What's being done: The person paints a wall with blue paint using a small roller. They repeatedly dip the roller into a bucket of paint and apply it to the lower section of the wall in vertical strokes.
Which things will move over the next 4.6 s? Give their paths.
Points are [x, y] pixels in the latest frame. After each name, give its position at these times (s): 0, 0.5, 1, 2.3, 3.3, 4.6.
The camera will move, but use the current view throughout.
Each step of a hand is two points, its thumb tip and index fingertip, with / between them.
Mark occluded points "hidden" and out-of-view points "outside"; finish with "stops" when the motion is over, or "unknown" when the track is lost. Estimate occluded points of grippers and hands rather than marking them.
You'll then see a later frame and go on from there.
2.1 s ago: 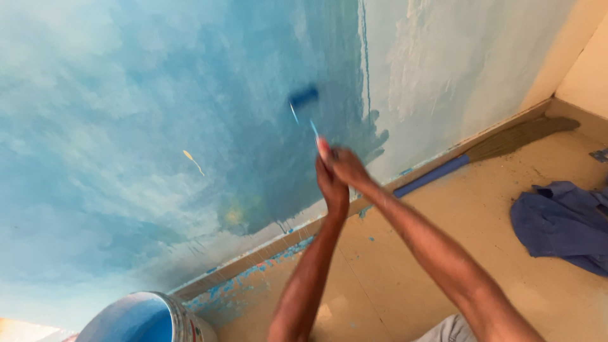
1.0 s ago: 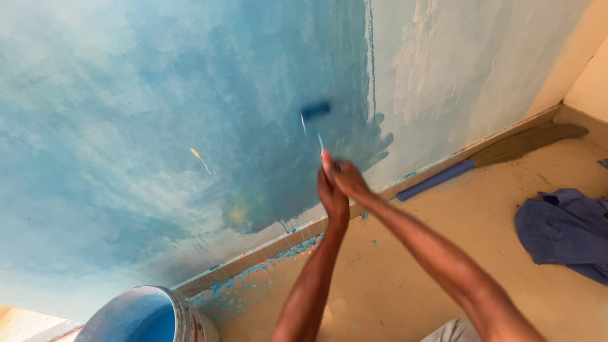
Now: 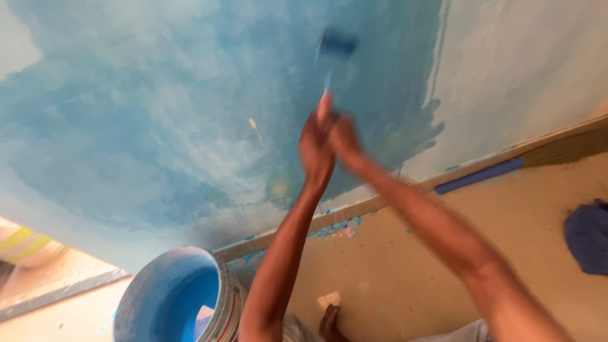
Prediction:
small paint roller with red handle: [330, 78] [299, 122] [296, 169] [175, 308] [168, 318] outside
left hand: [326, 129]/[323, 109] [295, 164]/[293, 151] [301, 209]/[291, 189] [159, 331]/[166, 322] [160, 323]/[154, 333] outside
right hand: [324, 115]/[321, 126] [292, 150]/[292, 165] [291, 193]/[292, 202] [360, 293]/[355, 289] [242, 304]/[251, 295] [213, 300]/[230, 289]

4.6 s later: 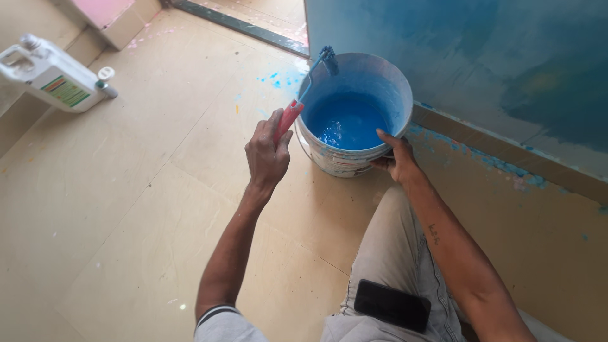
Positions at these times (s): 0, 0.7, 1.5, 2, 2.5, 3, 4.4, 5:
small paint roller with red handle: [308, 87] [273, 136] [217, 192] [214, 188] [420, 119] [419, 91] [425, 83] [502, 109]
bucket of blue paint: [353, 114] [326, 136] [255, 178] [258, 171] stops
left hand: [288, 133]/[279, 109] [262, 183]/[249, 161] [212, 235]/[196, 216] [233, 218]/[231, 209] [423, 150]/[424, 141] [430, 106]/[422, 104] [429, 88]/[431, 88] [478, 123]/[479, 114]
right hand: [380, 134]/[387, 137] [352, 166]/[362, 153] [288, 206]/[306, 185] [494, 241]/[518, 225] [565, 303]/[606, 308] [553, 301]/[590, 303] stops

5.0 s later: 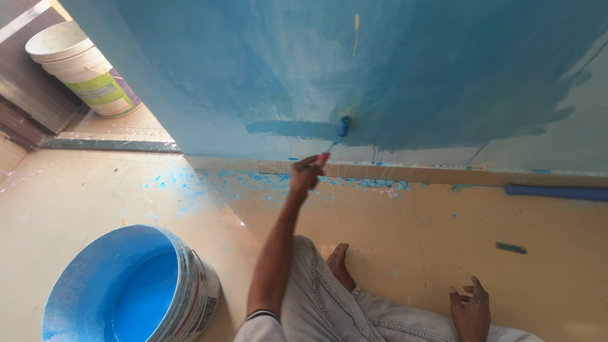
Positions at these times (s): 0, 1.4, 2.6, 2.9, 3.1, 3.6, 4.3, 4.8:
small paint roller with red handle: [333, 145] [225, 137] [237, 128] [337, 125] [277, 129] [331, 121] [307, 102] [287, 146]
left hand: [321, 162]/[321, 154] [202, 156]/[205, 143] [217, 140]/[220, 127] [311, 138]/[316, 127] [255, 143]/[262, 129] [304, 131]/[311, 119] [292, 125]/[290, 109] [285, 167]/[276, 152]
right hand: [451, 286]/[475, 274] [452, 296]/[475, 284] stops

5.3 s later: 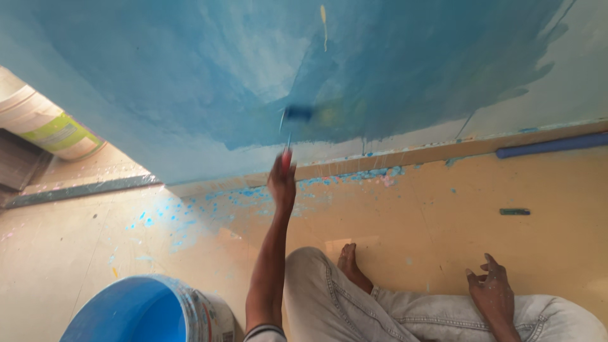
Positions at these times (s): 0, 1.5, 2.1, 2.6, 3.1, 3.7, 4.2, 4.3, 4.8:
small paint roller with red handle: [289, 138] [252, 103] [252, 71] [262, 51] [267, 69] [267, 74] [246, 46] [251, 57] [259, 77]
left hand: [294, 161]/[281, 149] [284, 124]/[285, 124] [273, 105]/[263, 104] [257, 98]/[242, 94] [260, 108]/[245, 102] [296, 98]/[294, 106] [284, 78]/[282, 79] [277, 89]/[281, 88] [284, 106]/[282, 99]
right hand: [469, 272]/[489, 255] [468, 273]/[489, 255] [468, 273]/[487, 256] [466, 274]/[485, 256] [467, 273]/[487, 255] [297, 111]/[311, 101] [264, 80]/[278, 83] [263, 89]/[278, 92] [266, 105]/[284, 111]

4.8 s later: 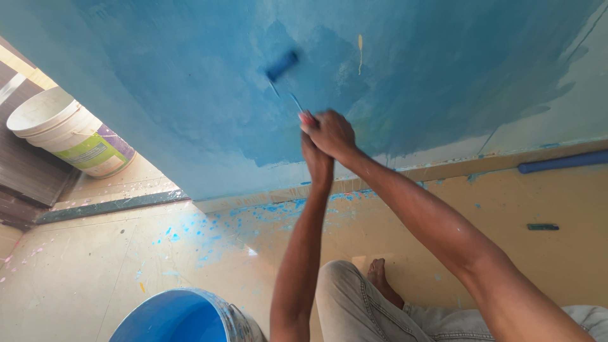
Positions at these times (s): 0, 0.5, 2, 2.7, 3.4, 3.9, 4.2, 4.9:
small paint roller with red handle: [295, 99] [301, 123] [303, 163] [309, 163] [331, 145] [348, 143] [347, 151] [349, 125]
left hand: [318, 125]/[315, 119] [325, 139]/[322, 134] [311, 179]/[315, 178] [319, 183]/[317, 186] [331, 175]/[323, 181] [351, 177]/[341, 173] [353, 182]/[345, 178] [368, 158]/[365, 158]
right hand: [300, 125]/[316, 130] [304, 141]/[320, 145] [299, 178]/[312, 188] [306, 179]/[314, 189] [325, 167]/[320, 175] [341, 163]/[339, 174] [341, 167]/[344, 181] [350, 149]/[360, 162]

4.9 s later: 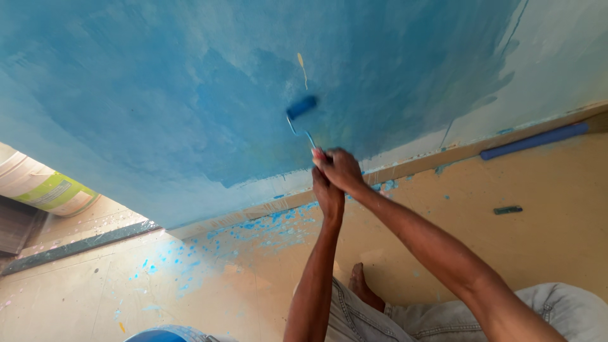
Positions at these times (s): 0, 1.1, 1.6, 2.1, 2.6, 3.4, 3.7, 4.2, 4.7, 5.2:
small paint roller with red handle: [310, 136] [299, 128] [273, 100] [250, 84] [262, 102] [233, 85] [266, 122] [227, 118] [218, 136] [216, 131]
left hand: [331, 166]/[329, 166] [322, 153]/[320, 153] [300, 131]/[306, 131] [290, 119]/[292, 116] [293, 129]/[294, 125] [275, 111]/[269, 112] [297, 141]/[286, 142] [246, 153]/[241, 155] [227, 166]/[225, 172] [224, 163]/[224, 168]
right hand: [314, 159]/[326, 170] [304, 148]/[318, 161] [282, 123]/[298, 133] [264, 112]/[283, 118] [268, 123]/[290, 132] [245, 105]/[269, 123] [268, 138]/[287, 153] [225, 140]/[238, 157] [213, 159]/[221, 174] [210, 156]/[220, 170]

